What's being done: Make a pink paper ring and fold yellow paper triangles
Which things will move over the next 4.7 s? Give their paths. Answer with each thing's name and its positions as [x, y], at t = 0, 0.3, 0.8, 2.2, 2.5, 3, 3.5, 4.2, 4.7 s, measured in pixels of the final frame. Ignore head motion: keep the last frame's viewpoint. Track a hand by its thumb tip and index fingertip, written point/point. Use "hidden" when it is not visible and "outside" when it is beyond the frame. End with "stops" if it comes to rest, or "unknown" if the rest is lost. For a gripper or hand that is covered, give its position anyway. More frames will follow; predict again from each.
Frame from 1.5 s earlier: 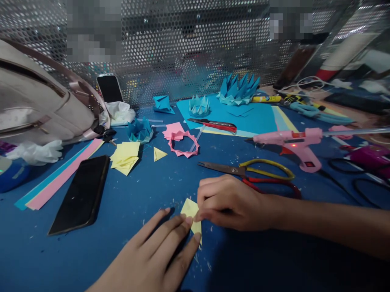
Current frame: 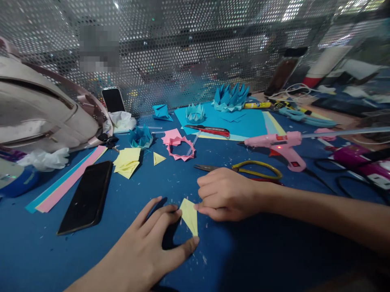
left hand: [182, 247]/[200, 234] [186, 289]/[195, 229] [185, 291]/[190, 223] [193, 289]/[200, 226] [195, 288]/[201, 227] [191, 288]/[200, 230] [189, 269]/[203, 237] [190, 289]/[199, 232] [189, 286]/[200, 232]
right hand: [198, 210]/[218, 210] [192, 224]/[183, 207] [192, 217]/[186, 208] [197, 209]/[202, 212] [198, 209]/[201, 212] [199, 210]/[201, 213] [199, 210]/[200, 213] [200, 212]/[200, 213] [207, 229]/[201, 225]

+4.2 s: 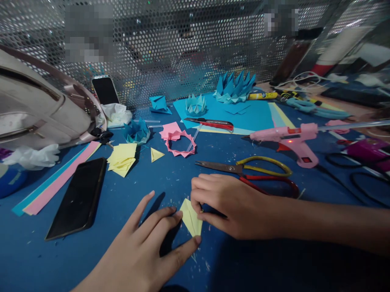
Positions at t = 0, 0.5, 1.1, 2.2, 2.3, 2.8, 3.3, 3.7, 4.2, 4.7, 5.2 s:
left hand: outside/[201, 236] outside/[202, 237] outside/[202, 239] [191, 233]/[188, 236] [192, 233]/[188, 236] [189, 225]/[187, 228] [189, 223]/[186, 227] [188, 220]/[184, 224] [188, 219]/[183, 224] [182, 223]/[185, 220] [171, 259]/[191, 234]
right hand: [201, 213]/[202, 215] [210, 235]/[203, 228] [211, 221]/[203, 214] [201, 231]/[201, 230] [203, 235]/[199, 234] [208, 238]/[194, 248] [209, 236]/[194, 245] [205, 236]/[191, 239] [208, 235]/[194, 242] [209, 238]/[195, 244] [208, 235]/[197, 237]

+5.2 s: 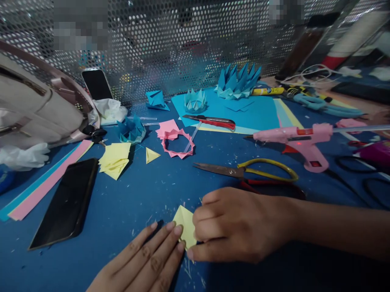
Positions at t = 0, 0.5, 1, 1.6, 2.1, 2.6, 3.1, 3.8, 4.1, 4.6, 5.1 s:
yellow kite-shaped folded paper: [185, 226] [186, 229] [186, 229] [184, 231] [184, 231] [184, 230] [183, 230] [184, 231] [184, 231] [184, 232] [185, 239]
left hand: [162, 277]/[185, 246] [164, 278]/[186, 246] [165, 282]/[189, 251] outside/[192, 257] [165, 291]/[189, 257] outside/[192, 258] outside/[190, 258] outside/[191, 262] outside/[190, 257] outside/[190, 257] [176, 281]/[182, 242]
right hand: [204, 251]/[192, 251] [209, 246]/[197, 249] [209, 247]/[200, 249] [210, 248]/[199, 252] [210, 251]/[198, 252] [210, 251]/[198, 253] [210, 251]/[198, 254] [210, 254]/[198, 255] [210, 254]/[199, 254] [211, 253]/[200, 256] [214, 255]/[201, 259]

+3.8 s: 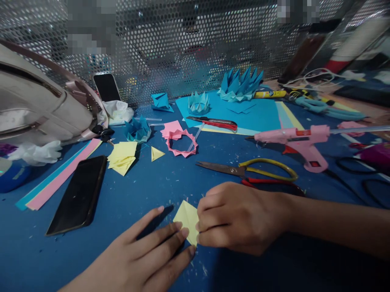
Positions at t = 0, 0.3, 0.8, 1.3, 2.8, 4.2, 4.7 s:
left hand: outside/[194, 251] outside/[193, 246] outside/[193, 246] [181, 265]/[186, 232] [188, 231]/[181, 228] [177, 270]/[193, 255] unknown

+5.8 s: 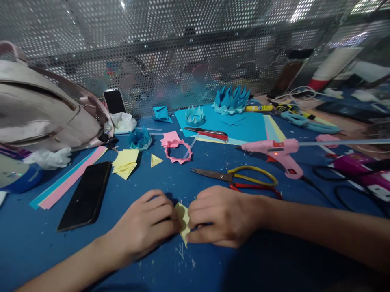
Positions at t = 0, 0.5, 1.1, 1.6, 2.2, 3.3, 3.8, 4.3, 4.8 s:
yellow kite-shaped folded paper: [183, 223] [183, 222] [182, 219] [180, 218] [179, 219] [180, 219] [180, 220] [181, 221] [180, 216]
left hand: [178, 225]/[181, 230] [188, 224]/[184, 226] [176, 227]/[180, 228] [171, 259]/[181, 231] [175, 265]/[185, 239] [175, 258]/[188, 243] [178, 261]/[189, 242] [180, 265]/[190, 243] [178, 253]/[190, 240]
right hand: [201, 238]/[187, 238] [199, 240]/[184, 242] [203, 245]/[185, 242] [196, 231]/[185, 236] [186, 219]/[189, 223] [184, 218]/[182, 220] [182, 221]/[185, 220] [182, 221]/[182, 220] [186, 229]/[187, 220]

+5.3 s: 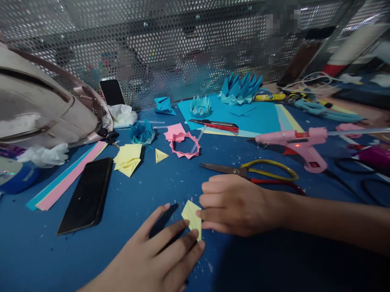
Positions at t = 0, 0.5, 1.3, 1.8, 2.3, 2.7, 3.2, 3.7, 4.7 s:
left hand: [196, 271]/[205, 245] [190, 270]/[204, 245] [194, 291]/[201, 246] [192, 285]/[199, 244] [192, 279]/[200, 242] [188, 265]/[202, 248] [186, 265]/[205, 248] [191, 253]/[204, 243] [193, 219]/[187, 201]
right hand: [202, 226]/[204, 219] [203, 226]/[208, 219] [214, 258]/[206, 241] [217, 263]/[206, 247] [212, 246]/[206, 237] [213, 251]/[206, 242] [211, 249]/[208, 242] [196, 217]/[199, 216] [197, 216]/[192, 205]

